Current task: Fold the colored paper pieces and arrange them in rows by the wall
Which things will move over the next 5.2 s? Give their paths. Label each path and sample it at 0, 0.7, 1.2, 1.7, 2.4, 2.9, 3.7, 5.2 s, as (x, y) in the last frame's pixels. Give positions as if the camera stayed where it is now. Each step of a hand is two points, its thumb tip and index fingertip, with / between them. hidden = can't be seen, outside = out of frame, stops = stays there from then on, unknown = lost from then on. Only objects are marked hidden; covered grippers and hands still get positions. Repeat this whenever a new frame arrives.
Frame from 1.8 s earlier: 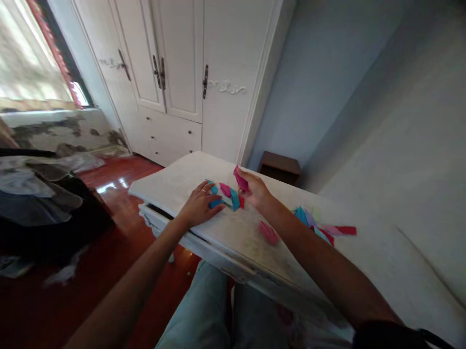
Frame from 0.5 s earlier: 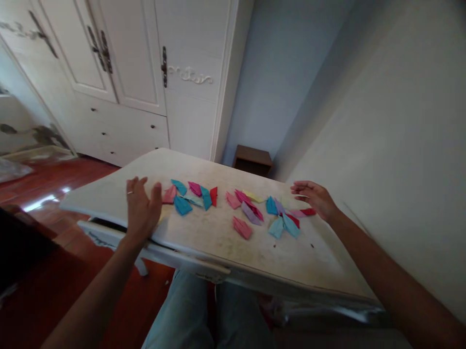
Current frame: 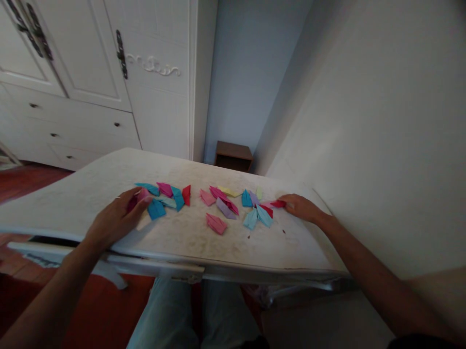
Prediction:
blue folded paper: (157, 209) (169, 212) (182, 215) (176, 216) hidden hidden hidden hidden
pink folded paper: (143, 195) hidden hidden (128, 197) stops
magenta folded paper: (132, 203) hidden hidden (154, 217) (154, 212) (137, 206) (112, 195) (106, 198)
blue folded paper: (148, 188) (157, 189) (155, 189) (127, 181) stops
magenta folded paper: (165, 189) (173, 190) (173, 191) (173, 192) (174, 190) hidden hidden (152, 172)
red folded paper: (186, 195) (189, 194) (186, 195) (178, 189) stops
light blue folded paper: (167, 202) (180, 207) hidden hidden hidden hidden hidden hidden
mint folded paper: (250, 219) (250, 219) (250, 219) (244, 229) (238, 238) (192, 213) stops
mint folded paper: (264, 216) (251, 222) (211, 209) stops
red folded paper: (278, 204) (255, 206) (244, 197) (240, 218) hidden hidden hidden hidden
magenta folded paper: (218, 194) (218, 194) (218, 194) (218, 194) (218, 194) (218, 194) (218, 194) (167, 170)
blue folded paper: (178, 198) (185, 201) (185, 202) (184, 202) (181, 197) (180, 194) hidden (137, 179)
left hand: (149, 198)/(143, 190) (171, 216)/(169, 200) (193, 214)/(186, 196) (214, 242)/(217, 221) (208, 223)/(195, 194) (189, 206)/(176, 183) (154, 191)/(148, 177) (155, 191)/(156, 185)
right hand: (286, 207)/(276, 203) (256, 213)/(251, 206) (247, 207)/(243, 198) (217, 250)/(214, 233) (229, 224)/(240, 196) (202, 207)/(208, 191) (181, 192)/(178, 189) (184, 182)/(172, 171)

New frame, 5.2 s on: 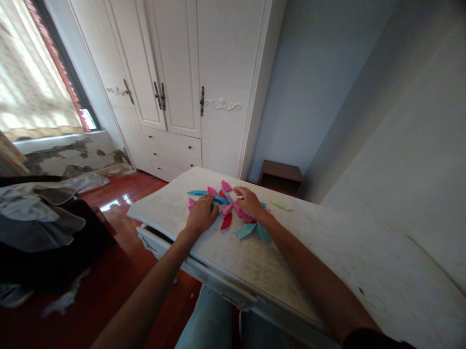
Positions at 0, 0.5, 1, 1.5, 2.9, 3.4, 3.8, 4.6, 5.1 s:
magenta folded paper: (226, 187) (237, 186) stops
blue folded paper: (221, 200) (230, 194) (248, 201) (248, 201) (248, 201) (248, 201) (245, 202) (273, 204) (271, 204)
left hand: (218, 205)/(218, 200) (211, 206)/(213, 202) (222, 207)/(217, 201) (228, 214)/(228, 201) (215, 202)/(217, 197) (232, 218)/(236, 209) (236, 224)/(240, 210) (230, 214)/(229, 205) (214, 214)/(205, 208)
right hand: (239, 200)/(230, 189) (234, 200)/(229, 199) (241, 210)/(235, 202) (231, 207)/(225, 199) (244, 192)/(244, 192) (261, 205)/(258, 201) (240, 204)/(243, 204) (274, 201)/(276, 204) (280, 210)/(281, 206)

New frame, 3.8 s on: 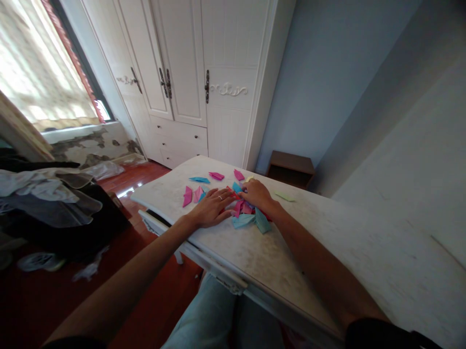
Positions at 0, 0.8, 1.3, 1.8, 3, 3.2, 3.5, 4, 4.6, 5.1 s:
blue folded paper: hidden hidden hidden hidden (214, 207) (218, 209) (218, 208) (209, 205) (210, 208) (179, 176)
magenta folded paper: (188, 197) (188, 197) (180, 195) (184, 182) (180, 186) stops
red folded paper: (268, 215) (268, 215) (268, 215) (268, 216) hidden hidden hidden hidden (244, 219) (244, 219)
blue folded paper: (237, 188) (273, 193) stops
left hand: (233, 212)/(238, 199) (227, 202)/(228, 193) (212, 201)/(203, 195) (205, 195)/(201, 184) (207, 201)/(204, 199) (202, 200)/(203, 196) (197, 196)/(199, 191) (207, 209)/(211, 199) (209, 212)/(214, 204) (182, 181)/(179, 176)
right hand: (240, 193)/(244, 193) (276, 191)/(278, 194) (282, 200)/(284, 197) (274, 220)/(272, 218) (213, 215)/(207, 208) (215, 214)/(211, 207) (217, 212)/(213, 206) (215, 210)/(211, 208) (239, 202)/(233, 199) (257, 202)/(252, 199)

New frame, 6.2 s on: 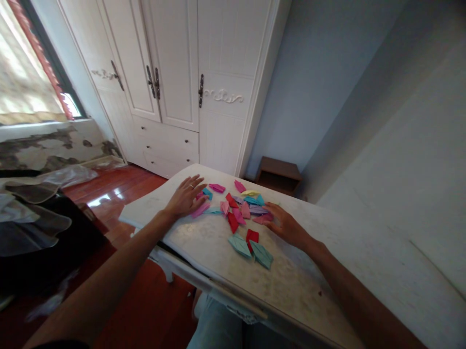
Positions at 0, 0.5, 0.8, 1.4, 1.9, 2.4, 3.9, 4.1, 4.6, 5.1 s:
pink folded paper: (201, 208) (201, 203) (201, 208) (203, 214) (197, 212) (192, 210) stops
light blue folded paper: (214, 211) (214, 211) (218, 215) (215, 214) (207, 217) stops
mint folded paper: (240, 245) (240, 245) (240, 245) (240, 245) (240, 245) (240, 245) (246, 241) (246, 231) stops
mint folded paper: (261, 255) (272, 243) (276, 236) (275, 239) (279, 237) (253, 241) stops
red folded paper: (252, 238) (256, 229) (260, 223) stops
magenta folded paper: hidden hidden hidden (238, 214) (238, 214) (237, 213) (266, 243) (261, 245) (259, 255) (259, 255)
left hand: (205, 198)/(207, 187) (210, 211)/(213, 198) (209, 219)/(212, 203) (212, 220)/(213, 206) (203, 200)/(204, 195) (221, 218)/(225, 209) (236, 246)/(238, 226) (235, 237)/(236, 223) (243, 218)/(247, 210) (243, 205)/(239, 199)
right hand: (264, 223)/(259, 208) (264, 243)/(259, 232) (271, 233)/(266, 225) (271, 236)/(266, 227) (275, 234)/(273, 224) (238, 218)/(236, 210) (273, 259)/(267, 245) (265, 256)/(258, 246) (253, 218)/(252, 210) (265, 218)/(264, 212)

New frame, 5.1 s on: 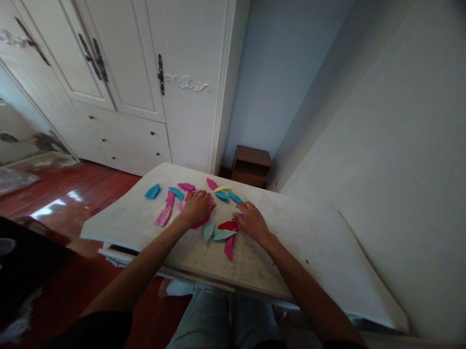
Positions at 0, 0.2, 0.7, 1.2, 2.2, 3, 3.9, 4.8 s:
mint folded paper: (209, 232) (209, 232) (209, 232) (209, 232) (210, 237) hidden hidden (189, 236)
mint folded paper: (224, 235) (224, 235) (224, 235) (224, 235) (224, 235) (222, 233) (227, 217) (223, 217)
red folded paper: (228, 226) (228, 226) (228, 226) (228, 226) (231, 225) (236, 220) (241, 218) (237, 221)
blue folded paper: (235, 198) (238, 197) (243, 196) (249, 199) (238, 198) stops
left hand: (215, 204)/(211, 198) (213, 215)/(211, 206) (218, 208)/(216, 194) (212, 189)/(209, 185) (217, 256)/(222, 251) (224, 243)/(228, 226) (232, 225)/(232, 210) (231, 241)/(226, 255)
right hand: (234, 214)/(233, 208) (224, 207)/(221, 203) (243, 204)/(239, 199) (256, 206)/(254, 199) (238, 237)/(232, 227) (236, 226)/(234, 224) (244, 220)/(241, 218) (242, 226)/(238, 228)

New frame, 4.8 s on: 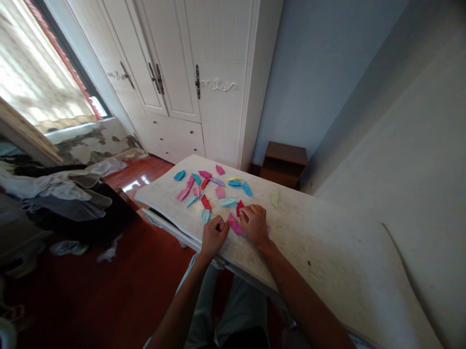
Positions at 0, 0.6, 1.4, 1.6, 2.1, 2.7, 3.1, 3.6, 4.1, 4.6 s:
pink folded paper: (183, 194) (183, 194) (171, 191) stops
lavender folded paper: (248, 208) (248, 208) (248, 208) (248, 208) (248, 208) (248, 208) (259, 211) (259, 201) stops
left hand: (228, 221)/(221, 231) (173, 198)/(170, 206) (172, 193)/(170, 185) (192, 204)/(191, 204) (246, 241)/(249, 241) (250, 211)/(257, 206) (259, 208)/(266, 208) (263, 201)/(267, 193) (267, 246)/(257, 248) (263, 242)/(251, 244)
right hand: (243, 213)/(239, 214) (247, 215)/(245, 214) (271, 234)/(275, 230) (285, 243)/(288, 239) (282, 242)/(283, 239) (279, 244)/(279, 240) (280, 244)/(280, 240) (280, 245)/(279, 240) (279, 247)/(277, 242) (278, 250)/(276, 244)

